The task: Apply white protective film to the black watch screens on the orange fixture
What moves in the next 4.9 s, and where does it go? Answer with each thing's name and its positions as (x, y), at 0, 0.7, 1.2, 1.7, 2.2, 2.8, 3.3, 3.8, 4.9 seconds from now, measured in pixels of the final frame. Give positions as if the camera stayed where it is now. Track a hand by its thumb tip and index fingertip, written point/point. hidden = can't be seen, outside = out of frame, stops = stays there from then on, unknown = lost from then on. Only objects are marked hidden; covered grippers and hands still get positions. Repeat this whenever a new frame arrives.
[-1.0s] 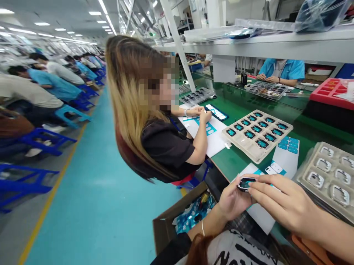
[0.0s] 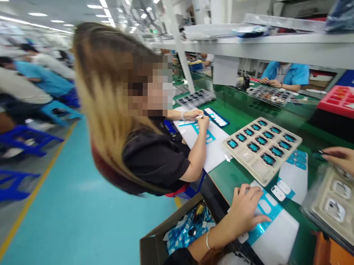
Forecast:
black watch screen: (319, 155) (330, 153) stops
teal film backing strip: (265, 211) (267, 206) (265, 211) outside outside outside outside outside outside
white protective film: (278, 193) (278, 193) (279, 202) (280, 218) outside outside outside outside outside
white protective film: (284, 187) (284, 187) (285, 193) (287, 202) (309, 225) (345, 262) (342, 257) (339, 253) (294, 197)
white protective film: (243, 236) hidden hidden outside hidden hidden hidden hidden (252, 240)
left hand: (273, 221)/(265, 193) (261, 216)/(253, 190) (254, 209)/(255, 202) (281, 239)/(280, 219) outside outside outside outside (276, 169)/(266, 160)
right hand: (316, 150)/(320, 154) (303, 162)/(300, 158) (277, 203)/(268, 196) (294, 261)/(280, 246) outside outside outside outside outside

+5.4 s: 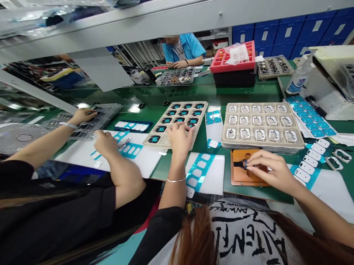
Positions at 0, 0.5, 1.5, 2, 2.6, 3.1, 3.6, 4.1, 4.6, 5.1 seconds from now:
black watch screen: (208, 142) (237, 158) (250, 164) (250, 165) (250, 164) (251, 164) (239, 170) (235, 176) (236, 170) (217, 163)
white protective film: (248, 165) hidden hidden hidden hidden hidden (239, 173) (237, 177) (237, 176) (273, 162)
left hand: (193, 128)/(192, 131) (233, 161)/(234, 165) (235, 167)/(235, 159) (233, 166)/(234, 159) (214, 160)/(214, 156) (218, 158)/(219, 156) (246, 192)/(238, 159) (244, 206)/(238, 161) (240, 193)/(234, 160) (202, 170)/(219, 154)
right hand: (251, 167)/(247, 169) (242, 163)/(238, 160) (250, 172)/(248, 165) (250, 173)/(248, 164) (230, 189)/(216, 167) (246, 171)/(242, 162) (247, 170)/(239, 168) (240, 175)/(236, 174) (241, 171)/(244, 175) (275, 159)/(275, 162)

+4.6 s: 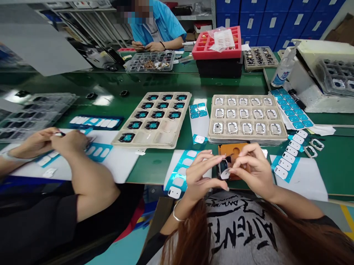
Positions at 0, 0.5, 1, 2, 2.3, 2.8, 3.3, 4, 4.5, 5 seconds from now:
black watch screen: (223, 169) (202, 162) (190, 164) (135, 99) stops
teal film backing strip: (181, 171) (181, 171) (181, 171) (189, 161) (186, 165) (182, 163) (197, 177) (207, 169) (199, 172) (199, 172)
white protective film: (225, 174) (259, 154) hidden hidden hidden hidden hidden hidden hidden hidden
white protective film: (200, 139) (200, 139) (200, 139) (200, 139) (199, 140) (200, 144) (203, 151) (216, 164) (237, 158) (236, 160)
white protective film: (174, 192) (174, 192) (174, 192) hidden hidden hidden (210, 197) (202, 197) (198, 196) (198, 196)
left hand: (229, 191)/(222, 157) (185, 172)/(206, 151) (192, 170)/(208, 151) (192, 165)/(191, 161) (202, 157)/(189, 145) (197, 160)/(193, 148) (192, 162)/(196, 163) (213, 170)/(216, 172) (193, 143)/(188, 136) (193, 141)/(190, 131)
right hand: (229, 168)/(232, 172) (261, 152)/(261, 155) (228, 167)/(221, 165) (198, 111)/(201, 112) (204, 150)/(203, 155) (203, 152)/(190, 156) (207, 166)/(195, 176) (216, 167)/(213, 159) (238, 155)/(232, 157) (235, 156)/(230, 156)

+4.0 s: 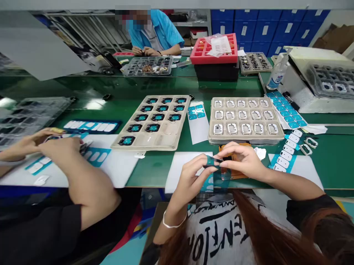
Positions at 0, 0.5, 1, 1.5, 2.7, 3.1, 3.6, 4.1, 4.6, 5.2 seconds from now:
black watch screen: (175, 117) (175, 117) (175, 117) (175, 117) (232, 159) (239, 159) (239, 159) hidden hidden (229, 167)
teal film backing strip: (210, 168) (201, 170) stops
white protective film: (219, 162) (237, 158) (237, 160) (239, 159) hidden hidden hidden hidden hidden (231, 168)
left hand: (216, 168)/(219, 170) (194, 144)/(189, 138) (194, 142)/(191, 133) (186, 121)/(179, 122) (228, 160)/(229, 160) (203, 158)/(202, 154) (202, 158)/(198, 150) (189, 155)/(182, 152) (196, 154)/(190, 150) (236, 190)/(226, 157)
right hand: (219, 164)/(216, 158) (238, 155)/(233, 157) (236, 156)/(231, 156) (255, 152)/(250, 155) (237, 166)/(231, 160) (240, 163)/(234, 154) (238, 164)/(234, 153) (222, 184)/(205, 164) (230, 166)/(218, 153) (241, 162)/(230, 160)

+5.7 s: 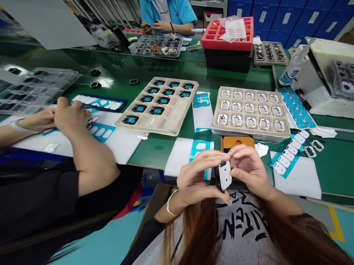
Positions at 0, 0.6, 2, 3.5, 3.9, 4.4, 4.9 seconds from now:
black watch screen: (222, 176) (224, 178) (207, 179) (217, 178) (224, 177) (214, 98) (206, 96)
teal film backing strip: (200, 152) (200, 152) (200, 152) (200, 152) (200, 152) (200, 162) (199, 160)
white protective film: (225, 175) (229, 183) hidden hidden hidden hidden hidden
left hand: (232, 204)/(220, 162) (235, 206)/(229, 164) (189, 194)/(214, 168) (211, 209)/(227, 177) (219, 209)/(231, 181) (196, 147)/(189, 140) (197, 143)/(198, 142)
right hand: (231, 175)/(232, 163) (229, 173)/(235, 177) (229, 176)/(227, 159) (220, 189)/(224, 179) (214, 189)/(222, 180) (216, 97)/(214, 95) (204, 85)/(207, 85)

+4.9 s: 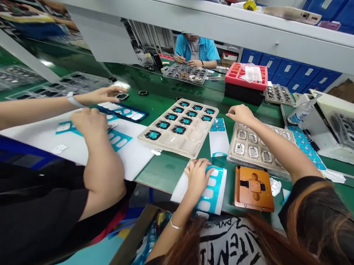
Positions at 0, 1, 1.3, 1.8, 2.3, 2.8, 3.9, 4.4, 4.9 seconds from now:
teal film backing strip: (210, 188) (220, 167) (193, 197) (198, 210) (199, 212) (200, 211) (199, 212) (202, 215) (202, 210)
white protective film: (202, 216) (216, 191) (214, 194) (210, 199) (209, 197) (207, 192) (210, 198) (209, 201) (209, 197)
left hand: (211, 168)/(211, 166) (220, 200)/(217, 189) (210, 205)/(206, 202) (218, 231)/(214, 227) (200, 230)/(203, 228) (206, 224)/(205, 227) (211, 223)/(203, 234) unknown
right hand: (227, 115)/(229, 116) (222, 145)/(225, 128) (219, 219)/(218, 222) (218, 255)/(211, 217) (217, 231)/(213, 219) (220, 228)/(212, 217) (225, 216)/(212, 220) (226, 246)/(221, 241) (229, 225)/(224, 229)

